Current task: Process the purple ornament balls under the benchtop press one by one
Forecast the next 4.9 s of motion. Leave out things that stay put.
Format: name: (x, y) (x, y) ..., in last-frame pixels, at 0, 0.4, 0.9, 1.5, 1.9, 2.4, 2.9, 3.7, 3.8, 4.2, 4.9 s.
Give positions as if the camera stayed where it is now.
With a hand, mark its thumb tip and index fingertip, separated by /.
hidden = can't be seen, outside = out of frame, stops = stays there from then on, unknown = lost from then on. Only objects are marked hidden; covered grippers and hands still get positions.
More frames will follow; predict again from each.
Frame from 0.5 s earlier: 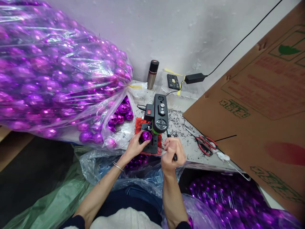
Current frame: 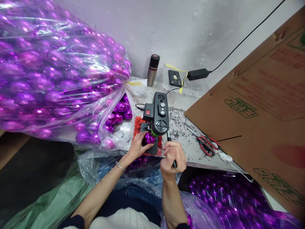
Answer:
purple ornament ball: (150, 138) (150, 139) (151, 139) (152, 138) (140, 150) hidden hidden hidden hidden hidden hidden
purple ornament ball: hidden hidden hidden hidden hidden (127, 113) (144, 138) (150, 138) stops
black-handled press lever: (173, 161) (166, 162) (166, 162) (165, 160) (171, 160) (170, 161) (177, 157) (174, 160) (174, 161) (169, 162) (165, 162)
left hand: (152, 144)/(149, 132) (153, 144)/(149, 133) (154, 144)/(149, 133) (155, 144)/(151, 132) (137, 136)/(136, 126) (132, 117)/(130, 107) (148, 143)/(144, 131) (153, 143)/(150, 131) stops
right hand: (170, 148)/(162, 156) (166, 155)/(158, 159) (165, 157)/(158, 159) (166, 154)/(159, 159) (171, 149)/(161, 158) (168, 150)/(160, 158) (174, 143)/(165, 154) (171, 148)/(163, 157) (170, 149)/(162, 157) (167, 154)/(159, 159) (165, 157)/(158, 159)

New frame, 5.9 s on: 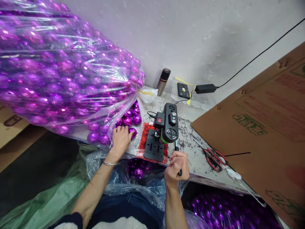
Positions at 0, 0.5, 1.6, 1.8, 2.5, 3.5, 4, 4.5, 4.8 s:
purple ornament ball: (132, 133) (144, 136) (157, 145) (157, 145) (157, 145) hidden hidden hidden hidden
purple ornament ball: (128, 122) (128, 122) (128, 122) (128, 122) (128, 122) (133, 121) (153, 142) (157, 145) (157, 146)
black-handled press lever: (179, 169) (184, 168) (178, 170) (174, 169) (170, 167) (183, 167) (187, 164) (181, 168) (174, 170)
left hand: (135, 131)/(131, 128) (144, 136)/(144, 129) (159, 151)/(156, 139) (159, 151)/(155, 139) (159, 150)/(156, 139) (137, 124)/(133, 117) (154, 147)/(151, 136) (158, 151)/(156, 139) (158, 151)/(156, 139)
right hand: (178, 158)/(169, 165) (183, 155)/(172, 163) (177, 159)/(168, 165) (175, 164)/(165, 165) (172, 163)/(163, 165) (181, 155)/(171, 163) (184, 151)/(175, 161) (178, 157)/(170, 163) (174, 162)/(165, 164)

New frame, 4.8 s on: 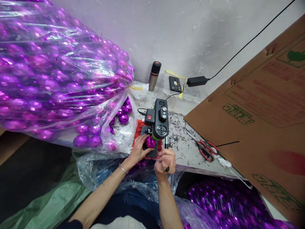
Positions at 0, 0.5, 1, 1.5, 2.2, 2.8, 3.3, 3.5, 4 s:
purple ornament ball: (151, 142) (151, 142) (151, 143) (131, 175) hidden hidden hidden hidden hidden
purple ornament ball: (123, 119) (123, 119) (123, 119) (123, 119) (141, 137) (149, 143) (150, 141) stops
black-handled press lever: (167, 165) (165, 164) (170, 164) (172, 162) (178, 160) (177, 162) (174, 164) (167, 165) (166, 165)
left hand: (152, 148)/(149, 136) (152, 147)/(149, 136) (152, 147)/(149, 136) (128, 124)/(125, 116) (142, 138)/(141, 131) (150, 149)/(149, 137) (152, 146)/(150, 136) stops
right hand: (166, 157)/(158, 161) (166, 160)/(157, 161) (170, 155)/(161, 159) (171, 151)/(162, 159) (176, 146)/(166, 156) (174, 148)/(165, 157) (171, 153)/(162, 159) (167, 158)/(158, 160) (167, 159)/(158, 160)

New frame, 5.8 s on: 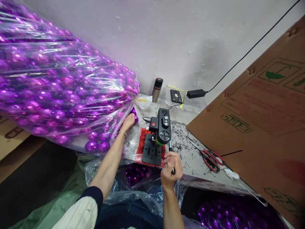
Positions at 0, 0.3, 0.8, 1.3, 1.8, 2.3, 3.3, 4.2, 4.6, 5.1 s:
purple ornament ball: hidden (137, 121) (139, 131) (150, 146) (155, 148) (155, 148) (154, 150) hidden hidden hidden
purple ornament ball: hidden hidden hidden hidden hidden hidden hidden (130, 122) (135, 127) (148, 146)
black-handled press lever: (173, 167) (172, 168) (179, 162) (178, 165) (177, 166) (169, 170) (178, 167) (171, 169) (173, 168) (178, 165)
right hand: (171, 158)/(163, 165) (171, 158)/(163, 165) (175, 150)/(168, 160) (174, 152)/(167, 160) (173, 155)/(166, 162) (168, 164)/(161, 166) (174, 156)/(166, 164) (169, 159)/(162, 166) (170, 158)/(163, 165) (175, 153)/(167, 161)

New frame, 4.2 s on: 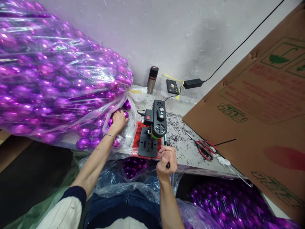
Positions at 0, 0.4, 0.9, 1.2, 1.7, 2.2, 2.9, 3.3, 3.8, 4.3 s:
purple ornament ball: (124, 115) (129, 121) (144, 139) (148, 141) (151, 141) (150, 142) (151, 142) (151, 142) (140, 167) hidden
black-handled press lever: (167, 162) (169, 161) (174, 158) (174, 159) (173, 160) (169, 162) (165, 163) (171, 162) stops
left hand: (127, 119)/(123, 112) (134, 122)/(132, 115) (148, 141)/(144, 135) (150, 147)/(148, 137) (153, 144)/(149, 135) (152, 147)/(150, 137) (153, 147)/(151, 137) (153, 147)/(151, 137) (146, 171)/(144, 153) (114, 122)/(116, 120)
right hand: (165, 152)/(158, 159) (166, 151)/(159, 158) (171, 146)/(163, 155) (170, 147)/(163, 156) (169, 148)/(162, 155) (168, 153)/(160, 159) (165, 158)/(157, 161) (170, 152)/(162, 159) stops

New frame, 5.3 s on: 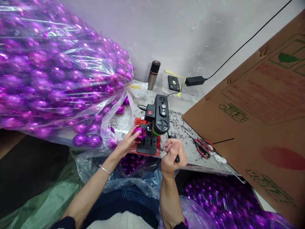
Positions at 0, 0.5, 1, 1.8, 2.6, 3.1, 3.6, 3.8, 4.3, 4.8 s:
purple ornament ball: (140, 134) (150, 136) (151, 135) (152, 135) (150, 136) (148, 142) (131, 154) (131, 154) (131, 154) hidden
purple ornament ball: hidden hidden hidden hidden hidden hidden hidden (122, 109) (131, 128) (139, 136)
black-handled press lever: (176, 156) (174, 158) (173, 159) (167, 161) (164, 161) (171, 159) (168, 159) stops
left hand: (140, 132)/(141, 126) (150, 143)/(147, 133) (150, 144)/(148, 133) (151, 144)/(149, 134) (152, 144)/(150, 134) (151, 147)/(149, 136) (119, 113)/(120, 107) (124, 112)/(121, 106) (132, 126)/(134, 122) (139, 134)/(139, 130)
right hand: (173, 144)/(164, 153) (171, 146)/(163, 155) (171, 147)/(162, 155) (167, 153)/(158, 158) (166, 155)/(157, 158) (170, 149)/(162, 156) (168, 150)/(159, 157) stops

